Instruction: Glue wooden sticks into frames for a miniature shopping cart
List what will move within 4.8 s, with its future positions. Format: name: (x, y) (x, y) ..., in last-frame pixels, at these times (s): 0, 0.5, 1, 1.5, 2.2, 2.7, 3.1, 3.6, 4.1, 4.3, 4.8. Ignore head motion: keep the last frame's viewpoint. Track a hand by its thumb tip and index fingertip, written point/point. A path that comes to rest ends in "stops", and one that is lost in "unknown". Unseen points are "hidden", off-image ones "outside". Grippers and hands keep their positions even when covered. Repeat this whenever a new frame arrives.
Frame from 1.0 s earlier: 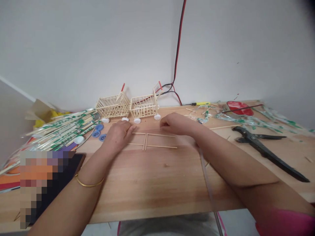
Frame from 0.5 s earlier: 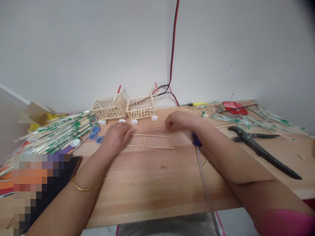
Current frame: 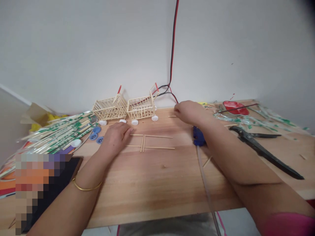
U-shaped wooden stick frame: (156, 143) (156, 143) (156, 142) (158, 142) (161, 139) (163, 140) (165, 140) (167, 141) (168, 142) stops
left hand: (133, 130)/(133, 132) (137, 140)/(141, 133) (125, 125)/(126, 126) (125, 124)/(126, 124) (131, 128)/(132, 128) (131, 129)/(133, 129) (132, 129)/(133, 128) (136, 131)/(137, 130) (168, 173)/(174, 169) (167, 173)/(174, 168) (182, 183)/(180, 169)
right hand: (177, 112)/(177, 114) (160, 134)/(160, 135) (159, 137)/(159, 137) (159, 136)/(160, 137) (166, 133)/(162, 134) (167, 134)/(163, 135) (170, 135)/(162, 130) (171, 135)/(165, 128) (173, 138)/(166, 130) (176, 139)/(169, 130) (180, 144)/(174, 136)

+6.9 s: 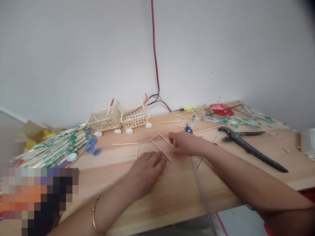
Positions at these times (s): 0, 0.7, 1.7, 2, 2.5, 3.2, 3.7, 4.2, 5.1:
left hand: (158, 169)/(165, 162) (158, 173)/(168, 166) (157, 169)/(160, 166) (157, 169)/(157, 167) (144, 149)/(142, 152) (136, 141)/(130, 149) (139, 143)/(132, 151) (133, 141)/(136, 135) (156, 160)/(156, 157)
right hand: (177, 149)/(173, 145) (174, 153)/(172, 149) (173, 157)/(170, 158) (171, 159)/(169, 160) (164, 160)/(161, 163) (165, 193)/(168, 193) (175, 214)/(183, 203) unknown

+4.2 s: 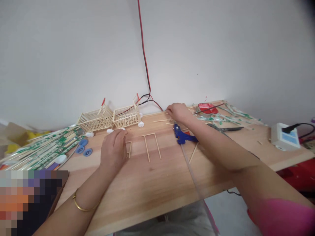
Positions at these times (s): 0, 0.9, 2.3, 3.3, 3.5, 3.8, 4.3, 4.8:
short wooden stick: hidden (152, 155) (156, 159) stops
left hand: (125, 140)/(128, 134) (147, 156)/(148, 154) (151, 160)/(153, 159) (152, 161)/(153, 162) (153, 161)/(153, 163) (153, 161)/(152, 163) (152, 161)/(151, 164) (150, 163)/(150, 159)

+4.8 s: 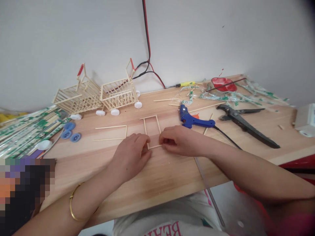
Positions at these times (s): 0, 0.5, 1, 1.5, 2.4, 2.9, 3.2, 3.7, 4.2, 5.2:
slightly longer wooden stick: (176, 105) (176, 105) (176, 105) (176, 105) (176, 105) (176, 105) (175, 104) (167, 108) (152, 134) (161, 159)
left hand: (148, 151)/(148, 146) (147, 149)/(149, 149) (149, 148)/(151, 150) (142, 143)/(147, 138) (140, 146)/(136, 157) (146, 151)/(135, 160) (145, 150)/(133, 158) (142, 144)/(132, 152) (141, 139)/(143, 133) (152, 157)/(150, 158)
right hand: (168, 145)/(163, 147) (169, 143)/(164, 145) (166, 145)/(164, 147) (173, 132)/(169, 134) (220, 79)/(208, 93) (186, 98)/(184, 103) (176, 104)/(177, 105) (167, 106)/(163, 104) (158, 133)/(153, 136) (163, 139)/(161, 141)

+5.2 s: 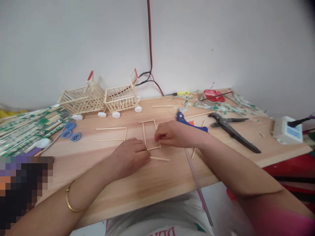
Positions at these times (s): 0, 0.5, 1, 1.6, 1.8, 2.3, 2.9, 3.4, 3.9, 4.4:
short wooden stick: (154, 148) (154, 148) (152, 149) (151, 152) (149, 153) (151, 156) (151, 158) (152, 161) (153, 161) (151, 155)
slightly longer wooden stick: (158, 159) (156, 159) (156, 159) (156, 159) (156, 159) (156, 159) (155, 161) (155, 164) (155, 165) (153, 158)
left hand: (150, 156)/(148, 159) (147, 159)/(145, 161) (145, 149)/(147, 151) (144, 148)/(147, 150) (144, 148)/(147, 150) (144, 157)/(145, 160) (146, 159)/(147, 160) (144, 162)/(144, 164) (143, 164)/(146, 166) (148, 158)/(149, 164)
right hand: (161, 140)/(158, 142) (165, 127)/(164, 130) (160, 143)/(158, 145) (157, 149)/(156, 151) (155, 153)/(152, 154) (158, 154)/(157, 157) (155, 156)/(155, 159) (160, 162)/(160, 161) (161, 164)/(160, 164) (156, 155)/(155, 152)

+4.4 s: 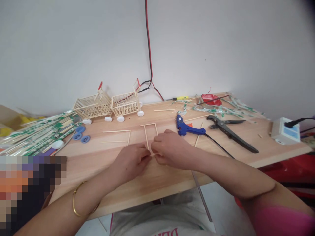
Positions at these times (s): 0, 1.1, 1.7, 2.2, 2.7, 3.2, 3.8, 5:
short wooden stick: (153, 155) (146, 156) (150, 138) (151, 134) (151, 135) (142, 133) stops
slightly longer wooden stick: (155, 156) (145, 159) (151, 137) (152, 132) (152, 134) (143, 131) (141, 131) (141, 133)
black cutting pliers: (228, 130) (228, 130) (228, 130) (228, 130) (228, 130) (228, 130) (227, 129) (189, 139)
left hand: (150, 157)/(151, 162) (140, 136)/(141, 135) (144, 139)/(145, 142) (151, 147)/(152, 150) (150, 145)/(153, 146) (144, 138)/(144, 144) (142, 137)/(142, 142) (138, 140)/(141, 140)
right hand: (157, 154)/(157, 151) (144, 161)/(145, 163) (146, 147)/(147, 150) (147, 142)/(150, 145) (147, 142)/(151, 146) (161, 118)/(159, 114) (228, 129)/(228, 123) (191, 155)/(190, 137)

